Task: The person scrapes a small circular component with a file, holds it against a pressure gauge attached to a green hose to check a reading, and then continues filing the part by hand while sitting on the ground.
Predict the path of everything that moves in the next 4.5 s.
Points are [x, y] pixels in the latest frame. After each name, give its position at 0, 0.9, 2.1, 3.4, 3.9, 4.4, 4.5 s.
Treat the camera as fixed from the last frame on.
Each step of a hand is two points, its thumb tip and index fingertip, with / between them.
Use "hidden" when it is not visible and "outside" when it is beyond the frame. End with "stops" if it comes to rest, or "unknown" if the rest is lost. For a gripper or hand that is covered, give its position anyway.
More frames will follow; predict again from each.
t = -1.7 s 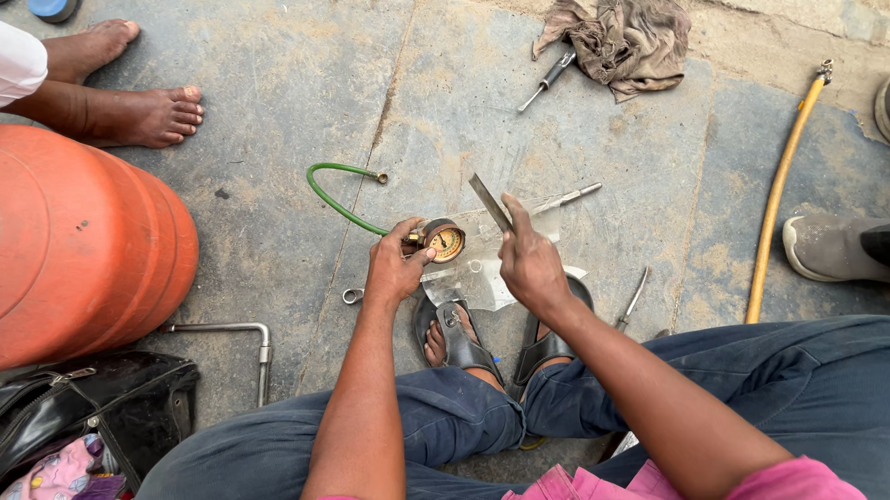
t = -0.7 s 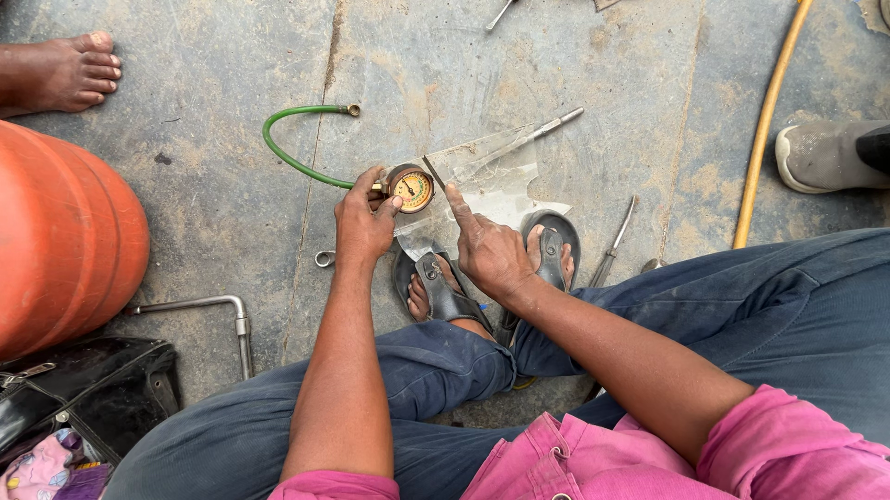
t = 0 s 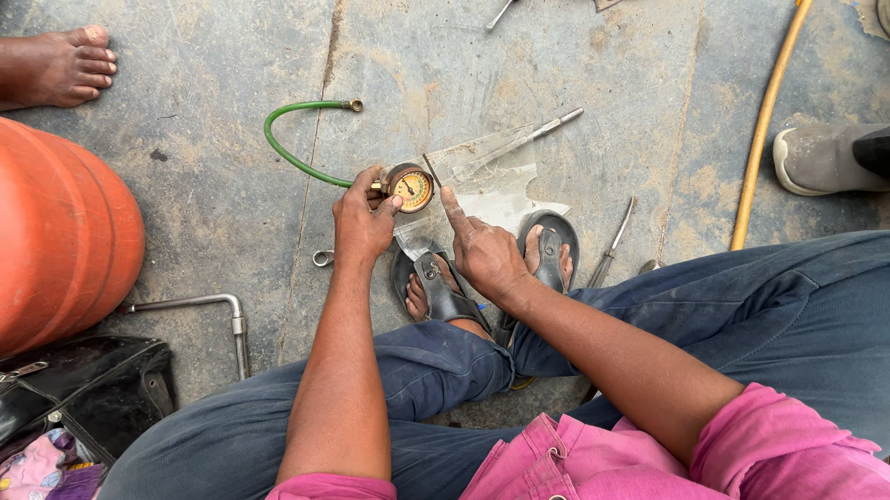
flat metal file: [434, 175] [438, 192] [441, 183] [436, 174] [435, 180] [438, 194] [437, 195]
right hand: [459, 237]/[450, 184] [462, 247]/[452, 196] [464, 234]/[459, 185] [459, 232]/[455, 181] [457, 239]/[451, 186] [460, 251]/[455, 202] [459, 254]/[455, 205]

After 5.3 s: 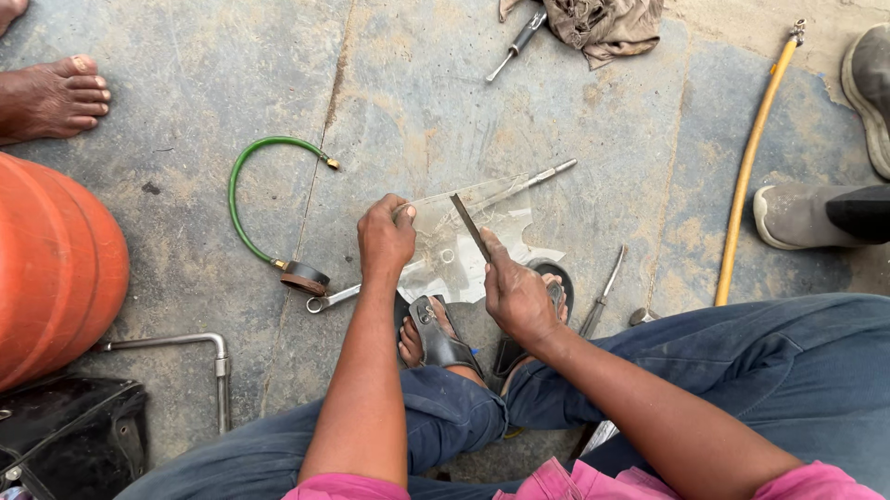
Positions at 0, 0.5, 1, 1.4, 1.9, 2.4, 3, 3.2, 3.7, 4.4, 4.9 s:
flat metal file: [470, 226] [444, 199] [438, 208] [436, 187] [434, 195] [434, 206] [421, 189] [436, 207] [440, 217] [414, 173] [432, 197]
clear plastic piece: [426, 250] [431, 243] [431, 247] [432, 246] [434, 246] [433, 239] [427, 237] [435, 241] [441, 253] [423, 225] [434, 233]
left hand: [410, 212]/[406, 209] [422, 207]/[422, 199] [422, 196]/[422, 201] [423, 196]/[422, 199] [422, 196]/[421, 200] [415, 185]/[416, 186] [412, 184]/[413, 185] [411, 184]/[413, 181] [418, 196]/[421, 196] [430, 230]/[434, 229] [443, 244]/[446, 242]
right hand: [490, 272]/[488, 231] [462, 241]/[459, 203] [458, 260]/[455, 213] [456, 243]/[454, 195] [455, 253]/[450, 205] [452, 250]/[445, 202] [448, 245]/[440, 194] [448, 247]/[444, 198] [454, 260]/[450, 209] [439, 225]/[433, 181] [446, 228]/[441, 185]

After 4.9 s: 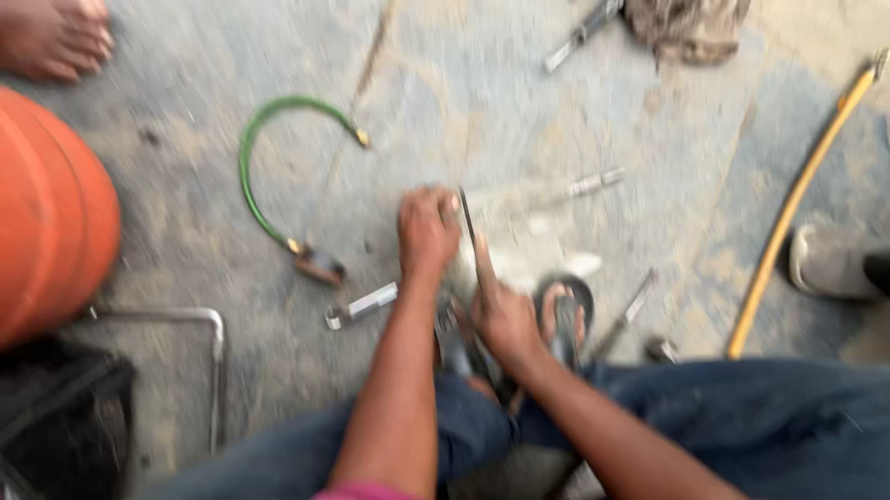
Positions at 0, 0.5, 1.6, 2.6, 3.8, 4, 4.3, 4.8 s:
flat metal file: [469, 218] [468, 203] [467, 196] [478, 207] [480, 232] [463, 200] [471, 222] [473, 220]
left hand: [470, 269]/[472, 266] [465, 241]/[468, 243] [463, 216]/[464, 219] [459, 213]/[465, 211] [455, 217]/[457, 214] [457, 218]/[461, 211] [458, 224]/[458, 218] [452, 214]/[448, 204]
right hand: [477, 253]/[483, 207] [473, 251]/[476, 213] [489, 267]/[492, 215] [482, 275]/[469, 239] [495, 276]/[498, 238] [485, 251]/[484, 215] [484, 265]/[494, 237] [481, 256]/[490, 256]

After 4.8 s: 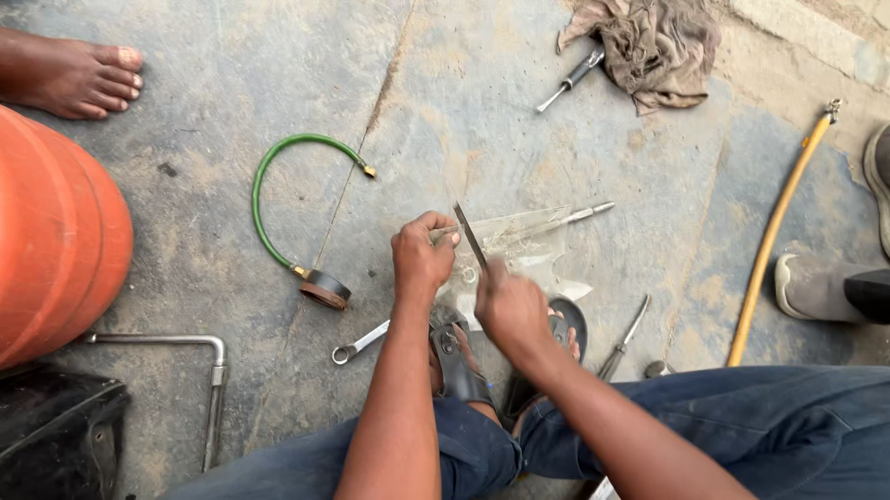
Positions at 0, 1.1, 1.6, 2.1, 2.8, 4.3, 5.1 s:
pressure gauge with green hose: [325, 289] [325, 289] [325, 289] [325, 289] [325, 289] [325, 289] [334, 231]
flat metal file: [471, 237] [462, 207] [462, 225] [465, 244] [460, 221] [591, 223] [591, 223]
clear plastic piece: [458, 272] [453, 273] [458, 275] [459, 291] [449, 260] [453, 259] [496, 234]
left hand: [451, 232]/[447, 222] [450, 229]/[447, 221] [449, 237]/[446, 229] [448, 244]/[446, 236] [434, 212]/[429, 207] [425, 244]/[443, 234] [359, 223]/[310, 233]
right hand: [481, 271]/[489, 271] [463, 243]/[471, 246] [479, 265]/[484, 237] [483, 286]/[487, 252] [467, 252]/[470, 219] [473, 368]/[480, 300] [522, 242]/[511, 231]

